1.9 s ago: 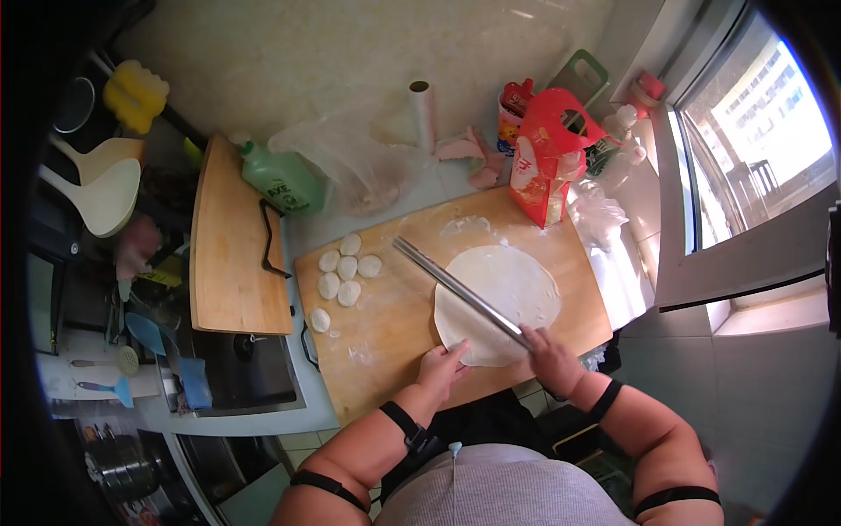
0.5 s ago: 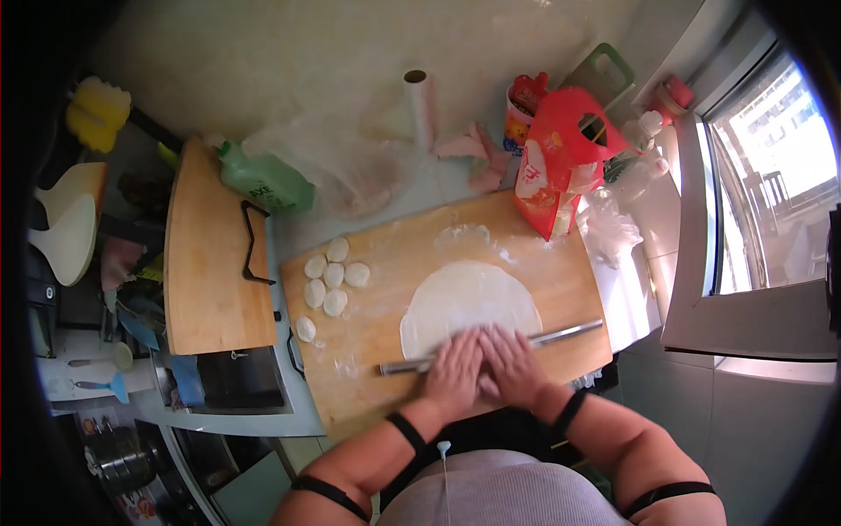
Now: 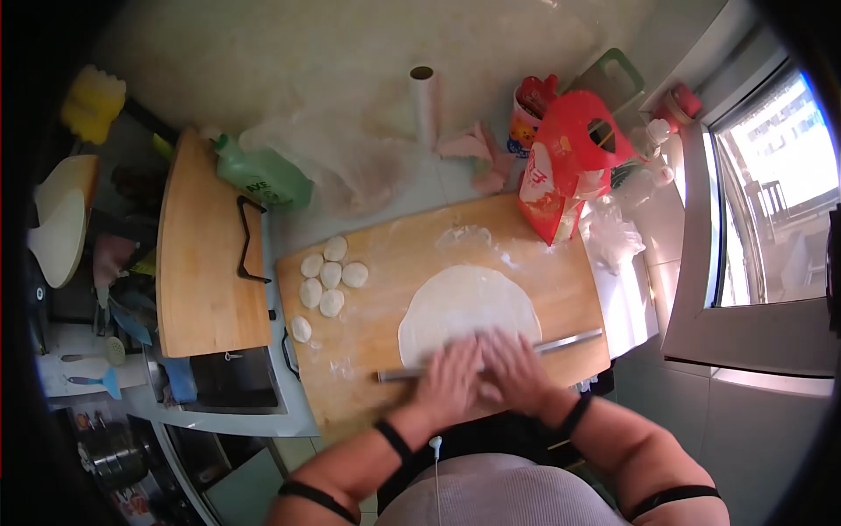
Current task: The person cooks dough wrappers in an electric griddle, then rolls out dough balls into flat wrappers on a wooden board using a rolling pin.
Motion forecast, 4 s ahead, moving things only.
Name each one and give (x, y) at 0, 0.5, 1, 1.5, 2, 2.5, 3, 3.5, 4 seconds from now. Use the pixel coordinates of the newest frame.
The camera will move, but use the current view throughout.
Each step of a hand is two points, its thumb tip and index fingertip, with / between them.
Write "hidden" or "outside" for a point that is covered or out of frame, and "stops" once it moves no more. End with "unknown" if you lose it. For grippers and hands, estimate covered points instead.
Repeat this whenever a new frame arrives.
metal rolling pin: (489, 356) (487, 296) (439, 351) (433, 338) (484, 336) (494, 352) (493, 358) (490, 300) (540, 323)
large flat dough wrapper: (469, 320) (460, 286) (481, 315) (479, 316) (479, 310) (481, 305) (480, 306) (476, 282) (552, 324)
left hand: (476, 388)/(475, 349) (463, 324)/(457, 281) (404, 362)/(449, 366) (428, 368)/(446, 368) (474, 363)/(489, 370) (486, 385)/(489, 347) (490, 394)/(487, 355) (477, 322)/(471, 280) (450, 248)/(433, 206)
right hand: (481, 387)/(484, 342) (501, 312)/(487, 285) (460, 401)/(466, 363) (492, 407)/(482, 374) (560, 335)/(542, 322) (485, 391)/(493, 345) (490, 399)/(497, 351) (509, 313)/(492, 290) (554, 373)/(559, 349)

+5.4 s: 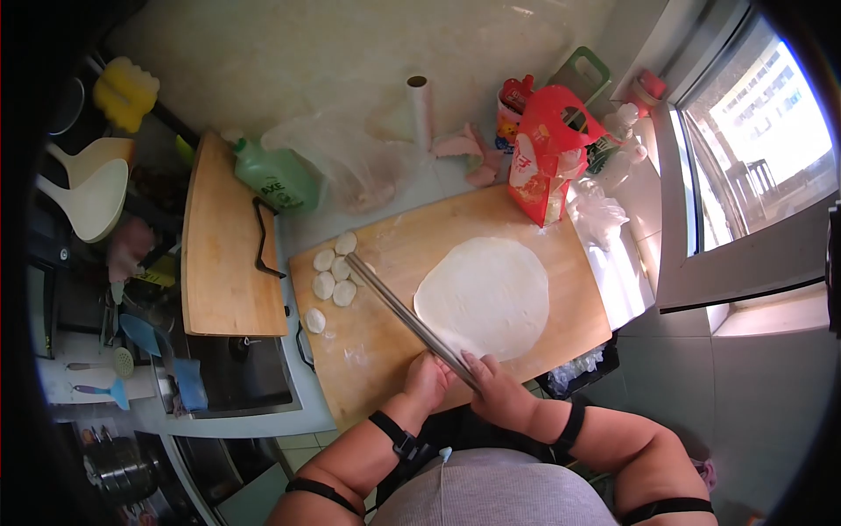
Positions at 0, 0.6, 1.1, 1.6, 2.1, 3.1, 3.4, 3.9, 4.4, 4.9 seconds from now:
metal rolling pin: (418, 329) (488, 310) (498, 313) (495, 302) (494, 311) (503, 301) (442, 314) (440, 317) (509, 288) (508, 281)
large flat dough wrapper: (482, 299) (484, 295) (486, 283) (484, 274) (483, 281) (518, 276) (489, 293) stops
left hand: (425, 341)/(448, 346) (495, 348)/(502, 353) (496, 329)/(492, 296) (490, 297)/(484, 265) (487, 317)/(483, 281) (427, 335)/(460, 337) (417, 345)/(460, 346) (458, 340)/(463, 350) (450, 345)/(459, 353) (454, 336)/(436, 297)
right hand: (476, 394)/(466, 351) (557, 303)/(539, 291) (498, 333)/(502, 292) (491, 299)/(494, 261) (493, 315)/(493, 275) (509, 333)/(503, 310) (463, 387)/(469, 355) (501, 382)/(492, 347) (579, 338)/(571, 315) (578, 336)/(571, 313)

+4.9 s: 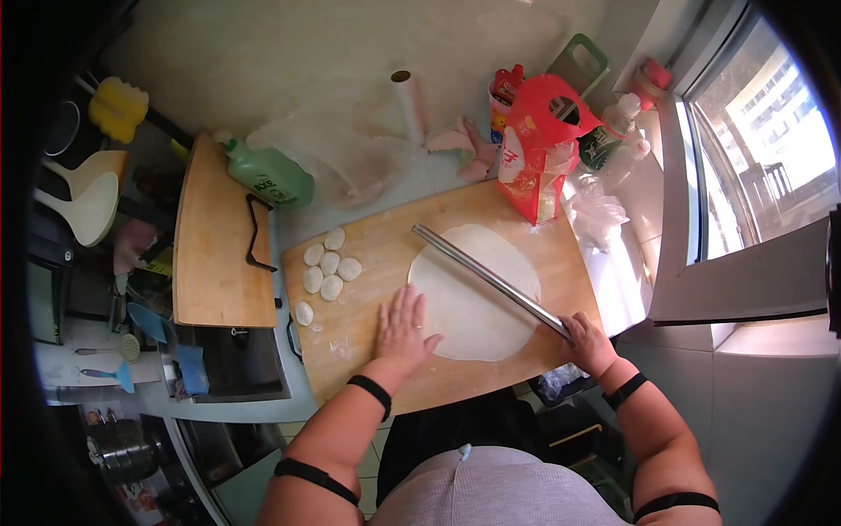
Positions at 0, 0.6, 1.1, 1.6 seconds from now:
metal rolling pin: (497, 281) (482, 310) (494, 302) (488, 322)
large flat dough wrapper: (473, 292) (474, 292) (479, 266) (475, 279)
left hand: (437, 335)/(420, 295) (467, 359)/(462, 357) (475, 288)/(474, 256) (482, 342)/(485, 305)
right hand: (567, 343)/(561, 318) (571, 318)/(552, 303) (511, 306)/(508, 273) (484, 339)/(490, 298)

